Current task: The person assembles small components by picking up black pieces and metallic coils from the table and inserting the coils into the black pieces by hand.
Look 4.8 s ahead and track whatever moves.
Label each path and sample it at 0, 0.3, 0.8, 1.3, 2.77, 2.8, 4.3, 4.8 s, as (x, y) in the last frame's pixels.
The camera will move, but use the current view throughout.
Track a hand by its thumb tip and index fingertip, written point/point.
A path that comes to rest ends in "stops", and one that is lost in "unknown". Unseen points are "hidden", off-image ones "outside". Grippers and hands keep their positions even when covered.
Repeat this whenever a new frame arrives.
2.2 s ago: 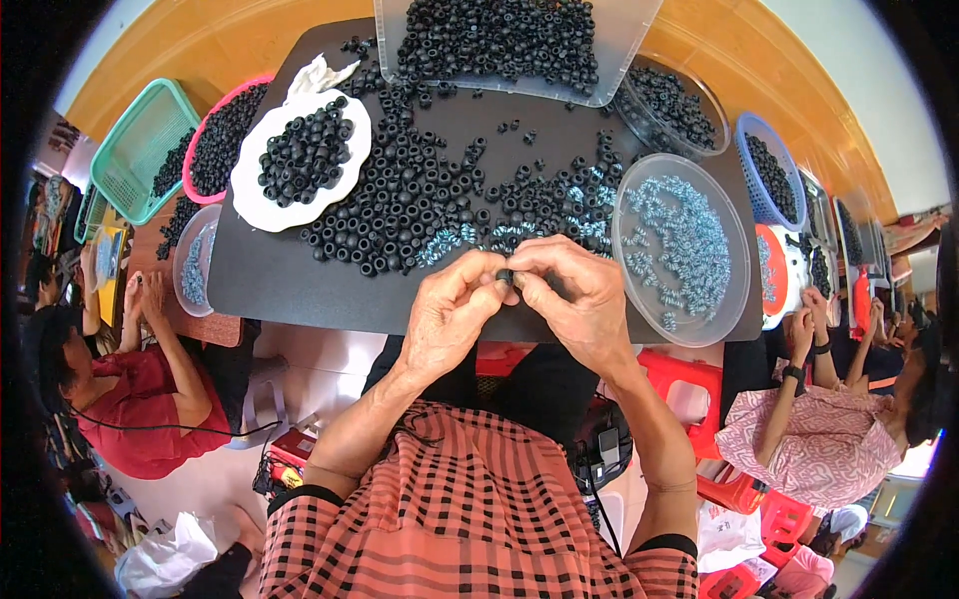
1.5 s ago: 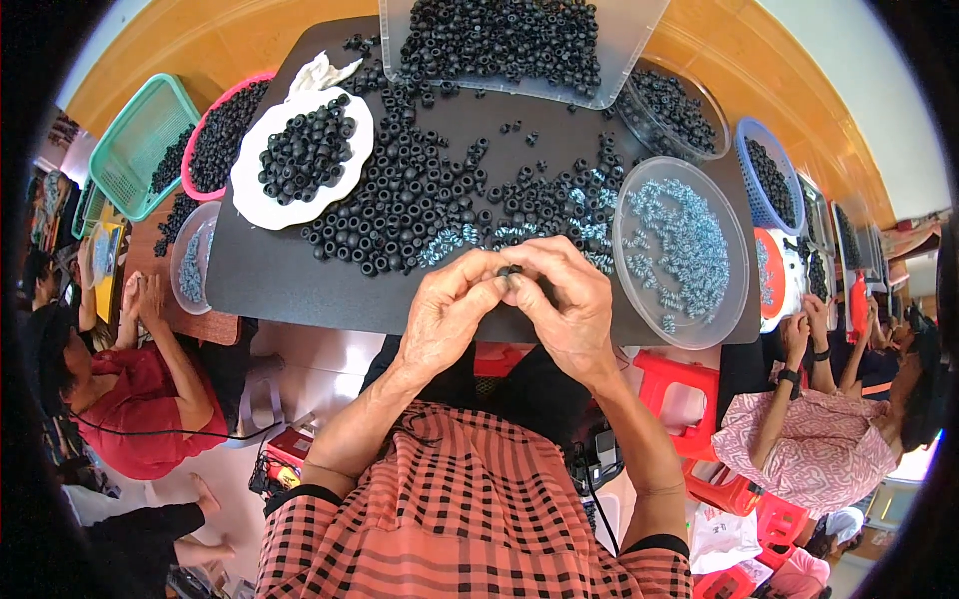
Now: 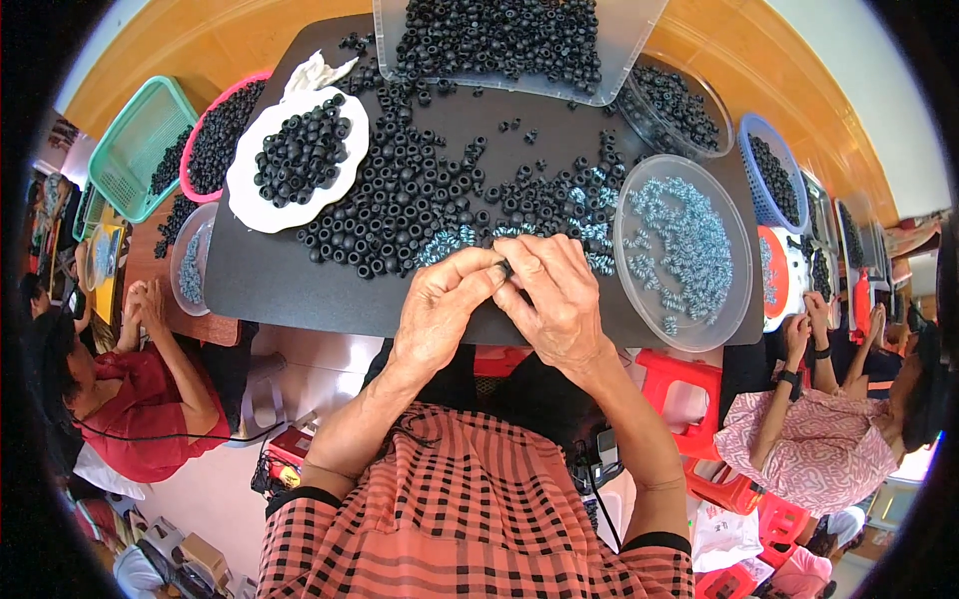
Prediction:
round black bead: (503, 268) (504, 272) (505, 271) (506, 266) (628, 141) (652, 126) hidden hidden
round black bead: hidden hidden hidden hidden hidden hidden (511, 264) (518, 284)
left hand: (490, 273)/(509, 264) (490, 274)/(507, 267) (488, 263)/(511, 264) (493, 261)/(509, 268) (475, 258)/(510, 269) (479, 261)/(514, 272) (494, 266)/(510, 266) (499, 282)/(520, 275)
right hand: (504, 278)/(506, 240) (500, 284)/(505, 244) (503, 282)/(507, 244) (505, 273)/(507, 242) (617, 163)/(625, 136) (643, 138)/(651, 115) (518, 281)/(509, 253) (527, 301)/(524, 271)

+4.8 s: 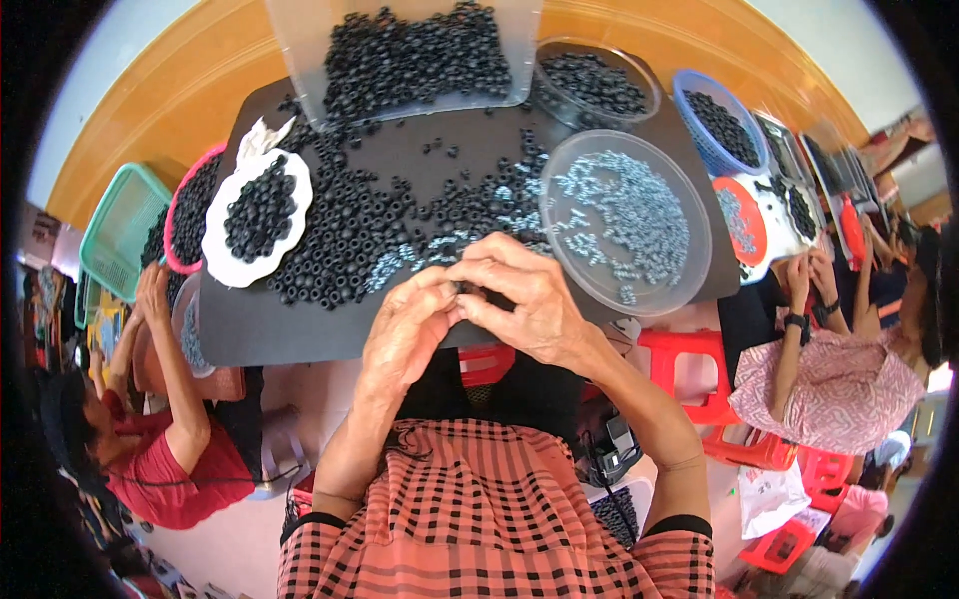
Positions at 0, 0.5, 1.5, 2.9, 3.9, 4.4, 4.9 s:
right hand: (467, 301)/(456, 274) (589, 240)/(579, 226) (654, 237)/(647, 227) (644, 240)/(641, 228) (657, 222)/(653, 217) (635, 235)/(632, 228) (638, 233)/(635, 223)

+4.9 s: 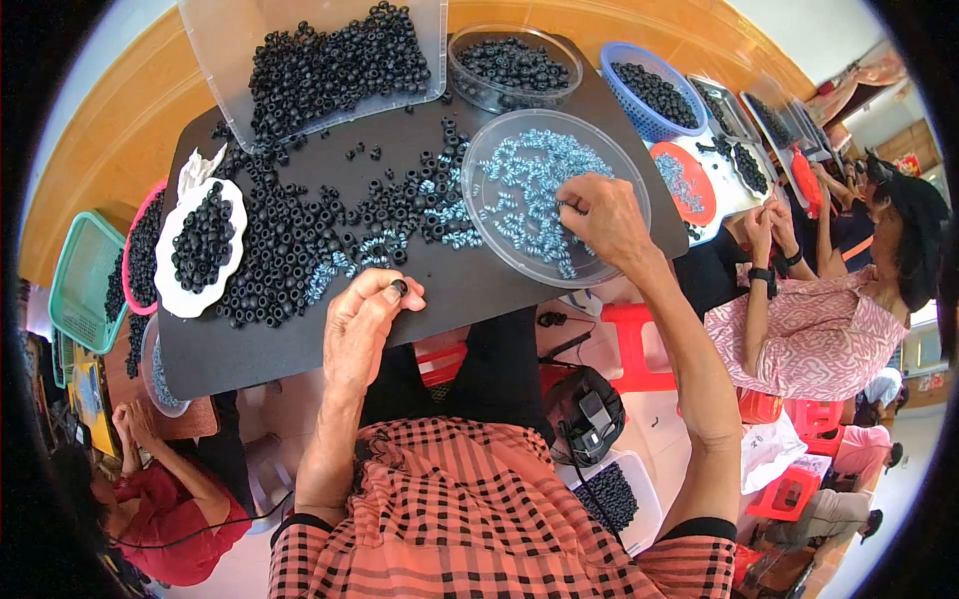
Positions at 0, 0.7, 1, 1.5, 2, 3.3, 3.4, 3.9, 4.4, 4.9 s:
round black bead: (399, 286) (407, 284) (401, 285) (407, 280) (410, 282) (380, 283) (379, 281) (389, 282) stops
small metal coil: hidden (444, 250) (402, 283) hidden hidden hidden hidden hidden hidden hidden
small black plunger piece: hidden hidden hidden hidden hidden (355, 214) (365, 244) (396, 277) (398, 280) hidden
left hand: (389, 291)/(409, 286) (395, 286)/(413, 281) (393, 286)/(415, 279) (398, 284)/(419, 279) (404, 288)/(426, 285) (369, 291)/(391, 281) (367, 288)/(388, 274) (379, 286)/(398, 280) stops
right hand: (573, 208)/(569, 198) (464, 257)/(455, 244) (413, 285)/(409, 274) (420, 275)/(409, 263) (419, 281)/(407, 269) (373, 213)/(358, 205) (383, 245)/(370, 242) (406, 281)/(398, 266) (410, 286)/(399, 271) (400, 284)/(397, 270)

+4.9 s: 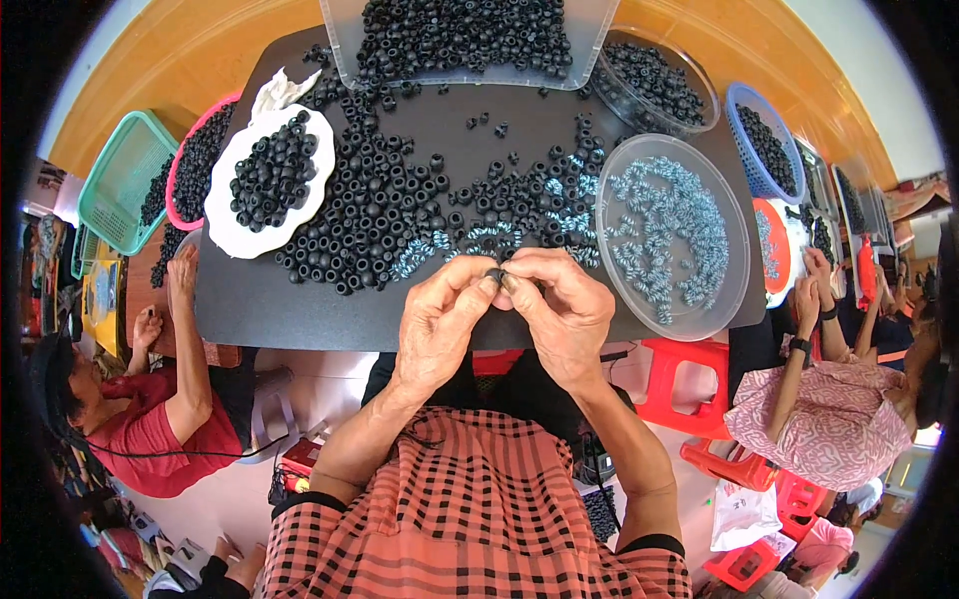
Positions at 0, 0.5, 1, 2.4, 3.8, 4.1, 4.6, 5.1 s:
round black bead: (494, 276) (489, 269) (491, 270) (484, 258) (495, 251) (493, 264) (677, 70) hidden
left hand: (488, 282)/(503, 272) (477, 271)/(497, 266) (481, 274)/(498, 263) (464, 261)/(490, 245) (444, 241)/(478, 254) (445, 248)/(478, 243) (472, 264)/(503, 260) (498, 273)/(520, 275)
right hand: (505, 284)/(507, 270) (499, 287)/(498, 252) (500, 279)/(503, 261) (483, 264)/(488, 234) (488, 256)/(494, 233) (485, 267)/(487, 248) (671, 80)/(676, 71) (533, 112)/(521, 101)

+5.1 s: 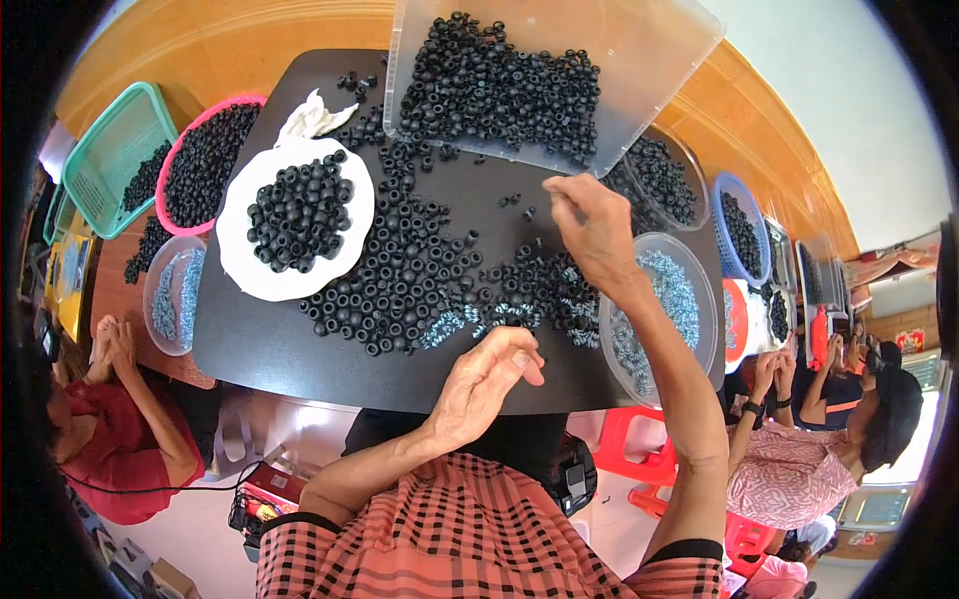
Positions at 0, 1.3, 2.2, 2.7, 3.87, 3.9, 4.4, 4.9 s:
handful of small black pieces: hidden (516, 208) (542, 339) (528, 346) hidden hidden hidden hidden
left hand: (521, 351)/(535, 352) (539, 371)/(548, 359) (553, 388)/(543, 393) (521, 362)/(527, 371) (617, 357)/(622, 331) (622, 337)/(624, 306) (620, 238)/(612, 211) (628, 235)/(637, 218)
right hand: (561, 201)/(551, 188) (535, 194)/(509, 194) (562, 334)/(548, 327) (546, 340)/(531, 335) (533, 354)/(530, 347) stops

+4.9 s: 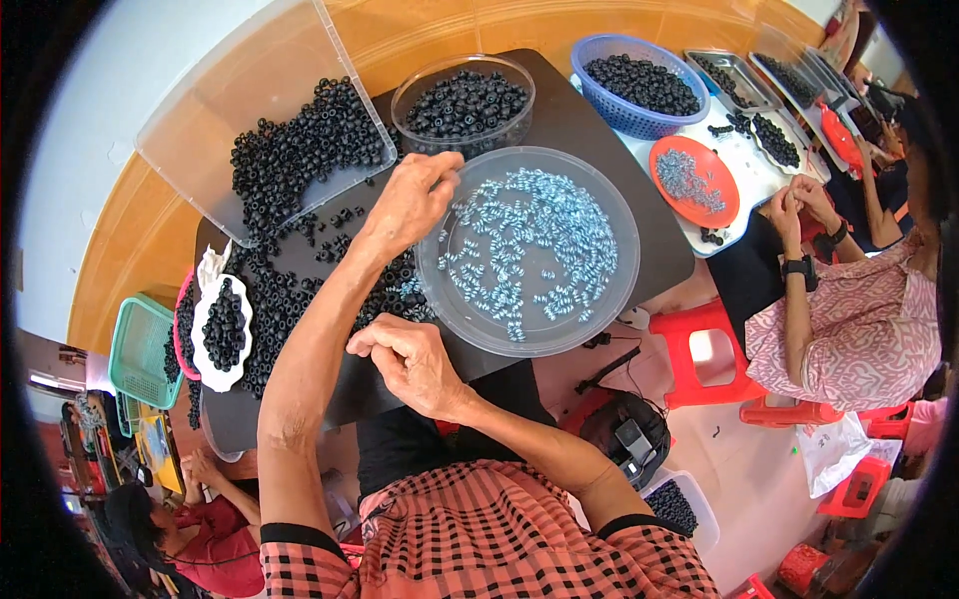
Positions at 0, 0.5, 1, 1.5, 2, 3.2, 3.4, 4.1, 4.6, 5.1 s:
clear round dish of metal coils: (527, 252) (529, 252) (536, 244) (543, 238) (544, 239) (537, 230) stops
left hand: (446, 184)/(452, 161) (568, 362)/(570, 336) (480, 350)/(502, 319) (514, 348)/(544, 318) (523, 348)/(550, 317) (387, 358)/(398, 353) (395, 364)/(403, 356) stops
right hand: (377, 346)/(358, 346) (374, 347)/(357, 344) (373, 345)/(362, 341) (379, 345)/(359, 343) (380, 348)/(367, 345) (526, 256)/(514, 256) (554, 214)/(535, 212) (547, 224)/(535, 221) (547, 219)/(537, 215) (528, 252)/(515, 250)

